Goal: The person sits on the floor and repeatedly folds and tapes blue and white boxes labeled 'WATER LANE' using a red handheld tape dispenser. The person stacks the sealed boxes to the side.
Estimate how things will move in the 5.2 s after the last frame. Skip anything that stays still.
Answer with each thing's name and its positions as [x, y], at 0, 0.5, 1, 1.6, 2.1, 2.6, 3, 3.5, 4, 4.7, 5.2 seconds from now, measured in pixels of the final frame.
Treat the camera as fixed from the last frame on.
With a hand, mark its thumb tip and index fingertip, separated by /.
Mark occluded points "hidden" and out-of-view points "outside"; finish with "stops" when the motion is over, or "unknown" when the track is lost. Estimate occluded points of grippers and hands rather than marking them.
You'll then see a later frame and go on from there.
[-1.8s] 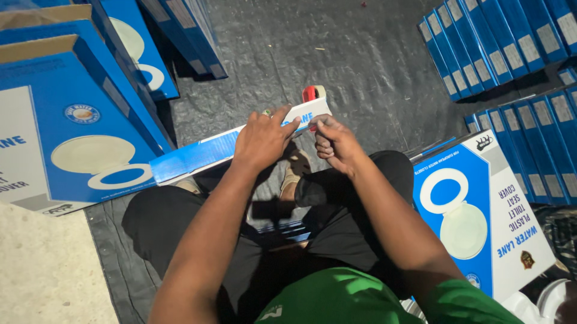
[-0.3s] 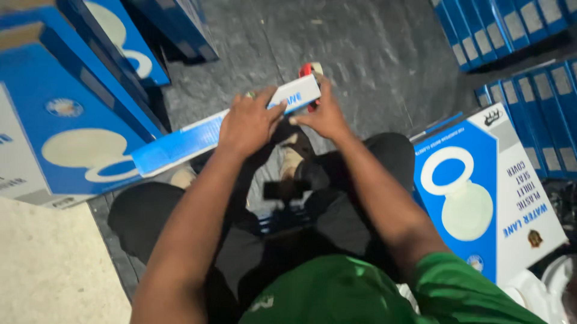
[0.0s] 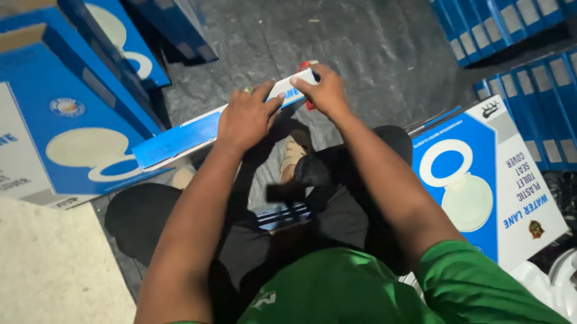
blue and white WATER LANE box: [219, 124] [211, 123] [235, 112] [241, 80] [235, 82] [233, 85] [227, 92] [223, 93] [237, 68] [231, 73] [226, 75]
left hand: [277, 114]/[280, 100] [269, 117]/[275, 97] [187, 159]/[161, 128] [189, 129]/[174, 106] [180, 131]/[167, 111] [178, 132]/[163, 115] [172, 137]/[159, 120] [173, 136]/[155, 122] [185, 122]/[170, 101] [199, 108]/[200, 90] [203, 105]/[202, 87]
right hand: [293, 86]/[303, 70] [289, 107]/[296, 67] [296, 72]/[303, 32] [325, 100]/[330, 99] [315, 102]/[319, 104] [313, 101]/[314, 109] [319, 113]/[319, 114] [317, 114]/[320, 120] [310, 117]/[306, 124] [229, 91]/[234, 93] [225, 81]/[230, 86]

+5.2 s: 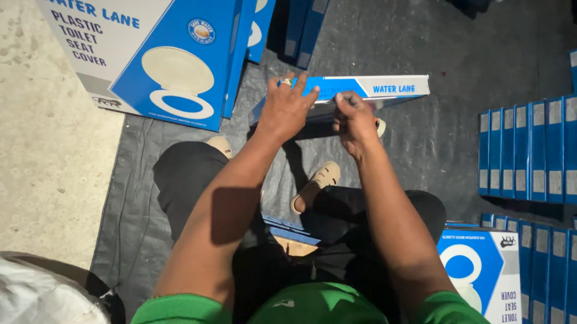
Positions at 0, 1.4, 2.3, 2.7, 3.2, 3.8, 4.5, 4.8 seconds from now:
blue and white WATER LANE box: [343, 92] [341, 96] [345, 94] [345, 95] [343, 98] [342, 97] [343, 98] [350, 103]
left hand: [306, 101]/[315, 88] [313, 109]/[318, 92] [324, 112]/[321, 101] [320, 109]/[318, 104] [318, 107]/[317, 98] [312, 110]/[320, 99] [312, 115]/[318, 104] [329, 111]/[318, 81]
right hand: [338, 96]/[337, 102] [349, 89]/[339, 97] [353, 93]/[338, 102] [350, 94]/[336, 103] [336, 115]/[338, 125] [339, 100]/[340, 109] [329, 105]/[328, 117] [324, 112]/[320, 123]

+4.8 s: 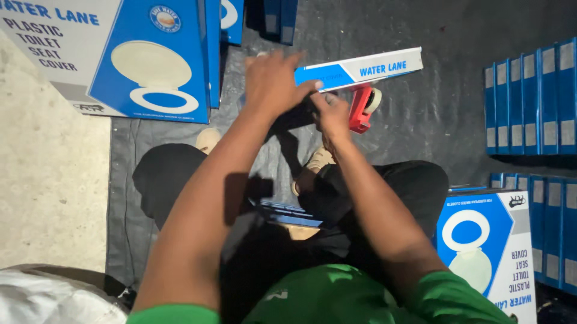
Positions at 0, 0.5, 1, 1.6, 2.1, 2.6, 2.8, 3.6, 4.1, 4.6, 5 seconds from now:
blue and white WATER LANE box: [337, 76] [346, 85] [341, 82] [337, 79] [338, 107] [359, 131] [458, 153] [556, 314] [549, 311] [532, 234] [532, 234]
left hand: [316, 87]/[300, 56] [315, 94]/[299, 81] [312, 88]/[292, 78] [299, 66]/[286, 59] [252, 41]/[249, 36] [257, 58]/[226, 48] [313, 78]/[304, 67] [430, 203]/[433, 186] [425, 204]/[429, 180] [455, 207]/[459, 192] [300, 102]/[286, 90]
right hand: [312, 89]/[309, 101] [306, 107]/[307, 108] [287, 109]/[294, 112] [316, 98]/[341, 99] [353, 103]/[360, 109] [403, 168]/[397, 156] [500, 248]/[488, 220] outside outside outside [420, 131]/[438, 120]

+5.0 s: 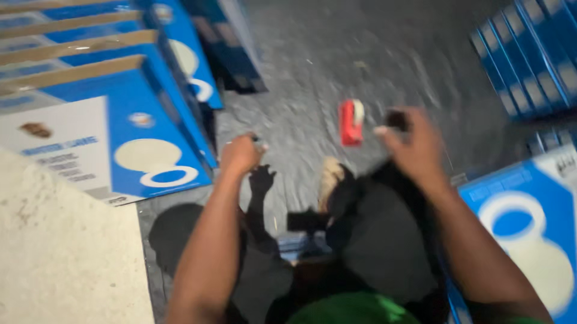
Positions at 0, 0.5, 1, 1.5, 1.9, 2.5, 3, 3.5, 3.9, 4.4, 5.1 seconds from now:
blue and white WATER LANE box: [242, 45] [248, 26] [284, 74] [278, 128] [276, 131] [276, 132] [271, 133] [270, 131] stops
left hand: [269, 142]/[255, 136] [249, 119]/[236, 116] [254, 137]/[229, 114] [222, 167]/[205, 144] [209, 145]/[172, 130] [206, 142]/[203, 130] [210, 140]/[206, 133] [213, 134]/[207, 130] [213, 132]/[207, 128] [217, 135]/[209, 129] [212, 134]/[206, 123]
right hand: [382, 134]/[397, 117] [229, 9]/outside [267, 118]/[274, 95] [340, 90]/[356, 70] [341, 109]/[362, 94] [341, 109]/[351, 91] [290, 128]/[302, 109] [265, 141]/[260, 104] [270, 144]/[273, 117] [300, 123]/[312, 105] [313, 122]/[325, 103]

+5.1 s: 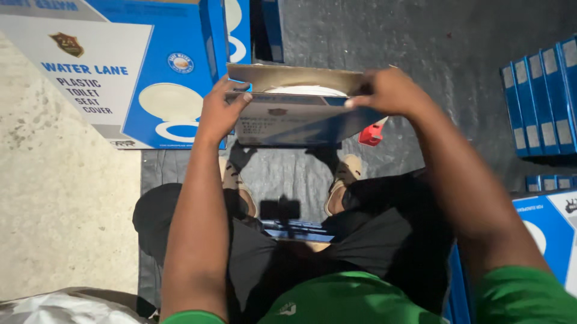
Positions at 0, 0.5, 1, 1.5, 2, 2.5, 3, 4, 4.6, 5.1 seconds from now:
blue and white WATER LANE box: [302, 108] [309, 110] [306, 111] [299, 106] [308, 110] [307, 114] [309, 106] [317, 103] [311, 96] [308, 97]
left hand: [251, 96]/[246, 83] [245, 97]/[235, 87] [244, 88]/[215, 83] [261, 90]/[215, 74] [284, 113]/[277, 82] [281, 126]/[279, 91] [291, 116]/[290, 83] [340, 106]/[350, 72] [325, 112]/[343, 87] [322, 117]/[340, 92]
right hand: [353, 109]/[367, 93] [389, 104]/[409, 79] [370, 95]/[402, 79] [348, 94]/[385, 64] [345, 96]/[344, 81] [332, 121]/[340, 86] [320, 122]/[321, 89] [351, 110]/[349, 76] [381, 137]/[376, 143] [372, 136]/[369, 138]

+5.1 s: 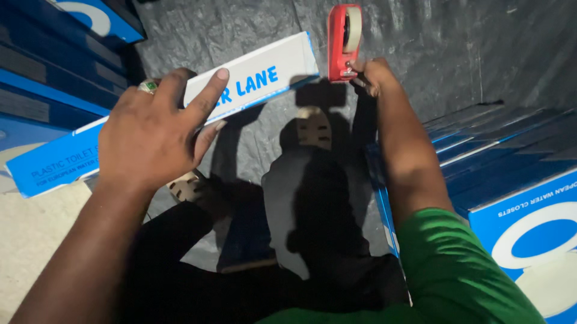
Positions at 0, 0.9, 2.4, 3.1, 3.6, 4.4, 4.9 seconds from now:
blue and white WATER LANE box: [171, 115] [179, 112] [179, 132] [188, 126] [194, 127] [191, 130] [189, 120]
left hand: [215, 127]/[225, 76] [215, 126]/[221, 75] [248, 111]/[280, 84] [262, 117]/[282, 86] [265, 126]/[282, 93] [265, 127]/[277, 96] [236, 134]/[232, 86]
right hand: [347, 57]/[345, 59] [352, 86]/[352, 83] [325, 99]/[322, 99] [316, 89]/[315, 93] [308, 92]/[318, 98] [297, 94]/[316, 33] [297, 87]/[294, 19]

